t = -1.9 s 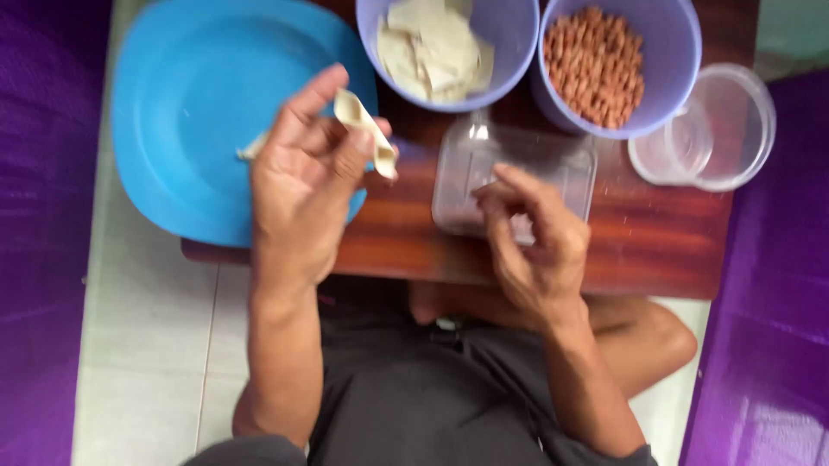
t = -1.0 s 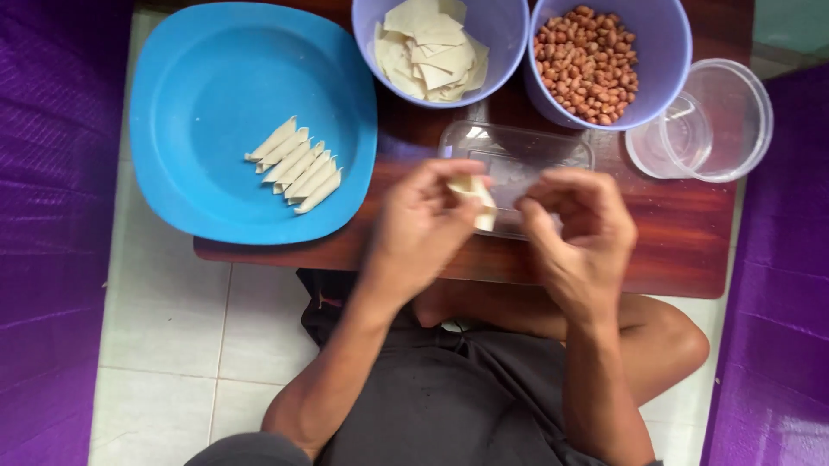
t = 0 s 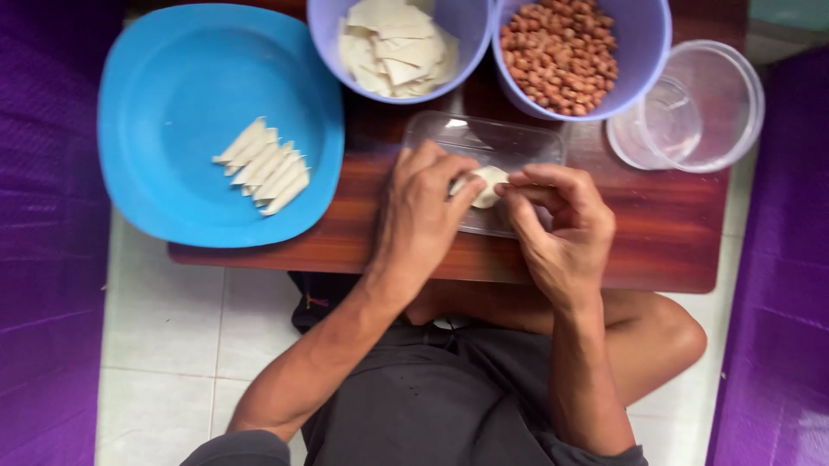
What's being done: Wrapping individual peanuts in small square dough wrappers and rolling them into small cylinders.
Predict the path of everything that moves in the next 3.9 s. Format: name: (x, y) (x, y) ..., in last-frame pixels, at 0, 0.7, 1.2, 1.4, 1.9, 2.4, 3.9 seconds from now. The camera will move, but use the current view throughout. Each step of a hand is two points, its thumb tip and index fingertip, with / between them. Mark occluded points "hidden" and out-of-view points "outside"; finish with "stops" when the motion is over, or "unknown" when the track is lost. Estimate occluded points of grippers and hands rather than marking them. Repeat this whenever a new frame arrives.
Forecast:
left hand: (478, 186)/(476, 171) (480, 212)/(477, 212) (477, 211)/(477, 207) (478, 209)/(477, 207) (476, 209)/(475, 205) (477, 203)/(473, 203) (481, 200)/(476, 199)
right hand: (507, 193)/(523, 172) (496, 202)/(507, 162) (499, 206)/(501, 159) (490, 213)/(495, 167) (488, 202)/(494, 164) (488, 202)/(487, 173) (494, 195)/(501, 153)

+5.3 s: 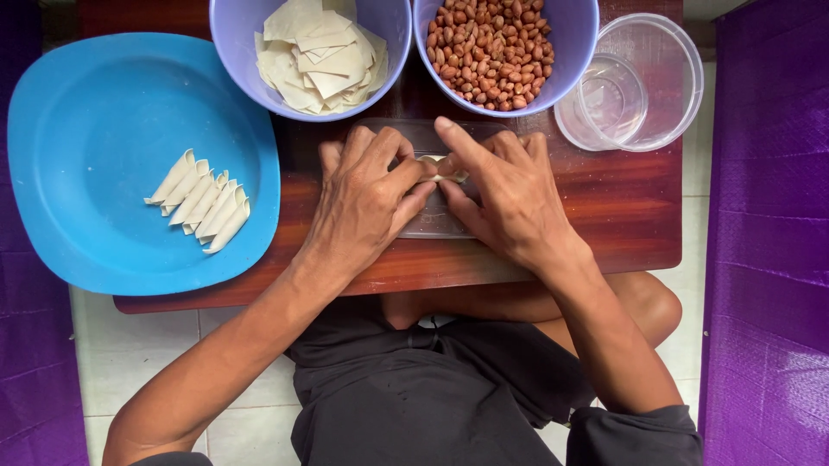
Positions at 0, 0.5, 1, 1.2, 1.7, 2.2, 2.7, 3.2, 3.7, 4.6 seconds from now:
rolled dough wrapper: (435, 170) (434, 164) (433, 170) (437, 172) (434, 169) (429, 164) (413, 171) (423, 184) (507, 201) (552, 182)
left hand: (433, 180)/(425, 180) (434, 173)/(427, 176) (434, 182)/(423, 182) (432, 181)/(421, 181) (427, 177)/(422, 176) (425, 170)/(415, 172) (421, 204)/(419, 198) (439, 193)/(452, 212) (521, 200)/(513, 226) (559, 183)/(552, 217)
right hand: (446, 176)/(441, 114) (448, 173)/(437, 120) (447, 176)/(436, 114) (446, 181)/(434, 124) (441, 173)/(432, 122) (440, 164)/(433, 110) (432, 176)/(446, 123) (450, 204)/(484, 175) (634, 165)/(627, 139) (656, 230)/(574, 173)

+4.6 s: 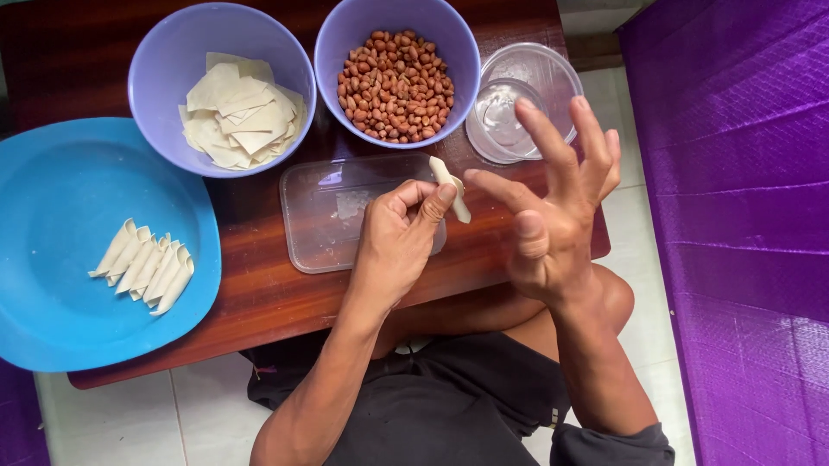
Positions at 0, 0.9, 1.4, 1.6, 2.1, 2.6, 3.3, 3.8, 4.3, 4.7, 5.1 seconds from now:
rolled dough wrapper: (449, 189) (436, 197) (387, 197) (316, 223) outside outside outside outside (7, 285) stops
left hand: (453, 188)/(460, 220) (441, 197)/(449, 223) (421, 196)/(419, 206) (388, 223)/(367, 192) (125, 294)/(104, 282) (76, 270)/(75, 270) (86, 265)/(89, 263) (88, 266)/(87, 267) (95, 268)/(96, 264) stops
right hand: (520, 212)/(463, 177) (475, 208)/(443, 170) (435, 217)/(449, 156) (377, 238)/(397, 164) (137, 287)/(5, 232) (107, 251)/outside (100, 252)/outside (112, 247)/outside (91, 246)/outside (163, 296)/(90, 284) (156, 296)/(83, 288)

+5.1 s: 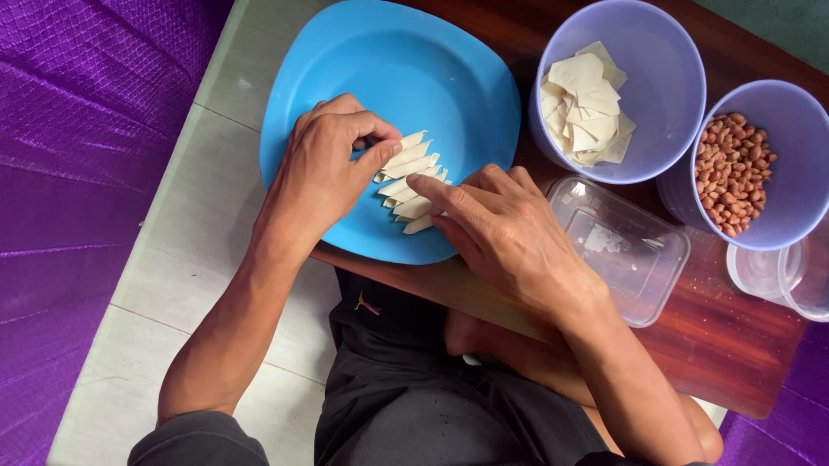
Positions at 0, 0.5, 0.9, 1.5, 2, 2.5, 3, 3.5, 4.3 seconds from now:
rolled dough wrapper: (407, 195) (407, 195) (407, 195) (407, 195) (428, 193) (429, 177) (441, 177) (515, 234) (597, 274)
left hand: (394, 147)/(393, 141) (392, 145)/(389, 139) (387, 142)/(384, 136) (400, 219)/(407, 200) (421, 232)/(420, 221) (417, 228)/(424, 222) (415, 216)/(405, 211) (434, 279)/(431, 269) (584, 290)/(616, 266)
right hand: (442, 222)/(415, 178) (452, 222)/(424, 181) (481, 206)/(463, 168) (466, 203)/(447, 163) (460, 197)/(435, 156) (467, 177)/(451, 133) (485, 185)/(471, 135) (559, 247)/(563, 191) (647, 296)/(667, 267)

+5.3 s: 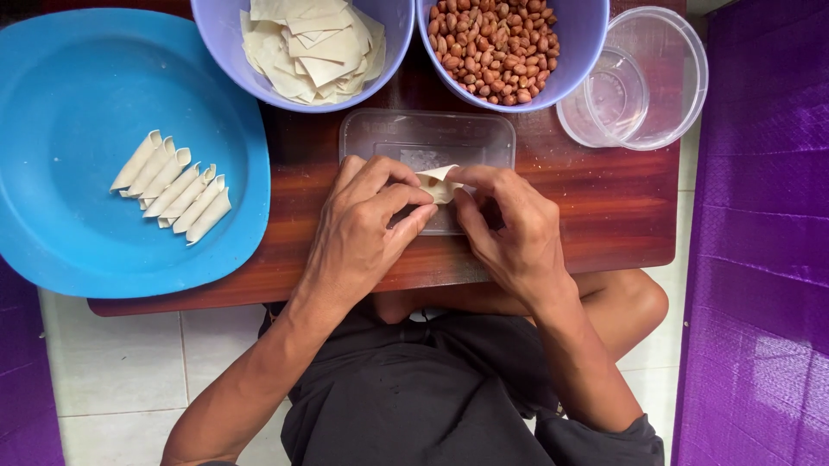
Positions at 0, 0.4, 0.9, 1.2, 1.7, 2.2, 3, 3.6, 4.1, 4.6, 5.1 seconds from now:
rolled dough wrapper: (438, 184) (432, 181) (431, 182) (429, 177) (434, 173) (428, 172) (430, 169) (432, 168) (440, 184) (432, 177) (438, 170)
left hand: (434, 209)/(429, 206) (430, 214)/(428, 211) (432, 210)/(430, 193) (433, 206)/(429, 201) (430, 199)/(427, 195) (426, 200)/(431, 196) (435, 189)/(428, 189) (434, 180)/(428, 178) (433, 194)/(425, 194) (432, 188)/(425, 184) (435, 180)/(423, 184)
right hand: (460, 191)/(454, 175) (446, 182)/(431, 164) (445, 180)/(436, 152) (450, 192)/(438, 159) (446, 199)/(448, 147) (443, 195)/(456, 118) (445, 187)/(442, 144) (445, 175)/(444, 131) (450, 188)/(448, 123) (448, 186)/(442, 137) (442, 179)/(445, 119)

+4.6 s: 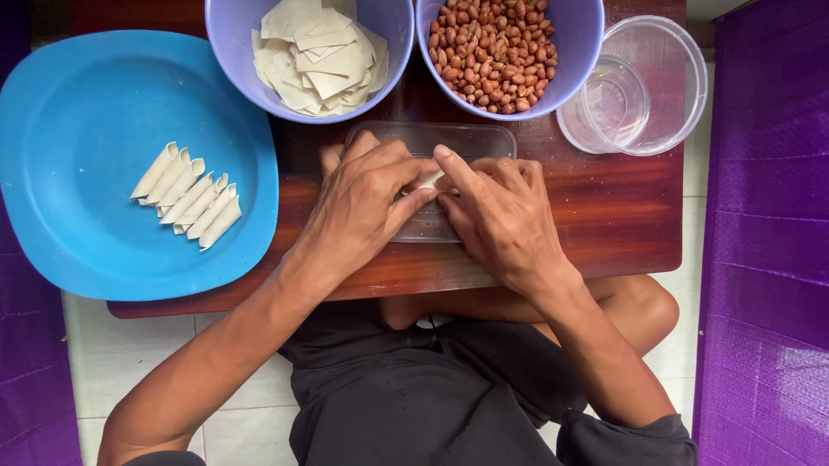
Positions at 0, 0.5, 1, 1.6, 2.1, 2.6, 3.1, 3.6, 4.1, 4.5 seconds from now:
rolled dough wrapper: (431, 183) (436, 175) (431, 168) (445, 188) (449, 192) (528, 196) (594, 171) (585, 185) (571, 189) (570, 192)
left hand: (432, 193)/(424, 189) (434, 185)/(423, 189) (430, 178)/(423, 179) (465, 214)/(473, 207) (463, 196)/(464, 216) (544, 199)/(528, 214) (602, 176)/(592, 193) (588, 190)/(583, 206) (571, 195)/(569, 211) (575, 194)/(563, 204)
right hand: (446, 190)/(437, 142) (441, 183)/(440, 126) (438, 175)/(438, 118) (455, 197)/(527, 174) (505, 213)/(562, 169) (636, 252)/(573, 247) (685, 135)/(632, 128) (690, 264)/(606, 175) (696, 277)/(613, 198) (613, 227)/(649, 169)

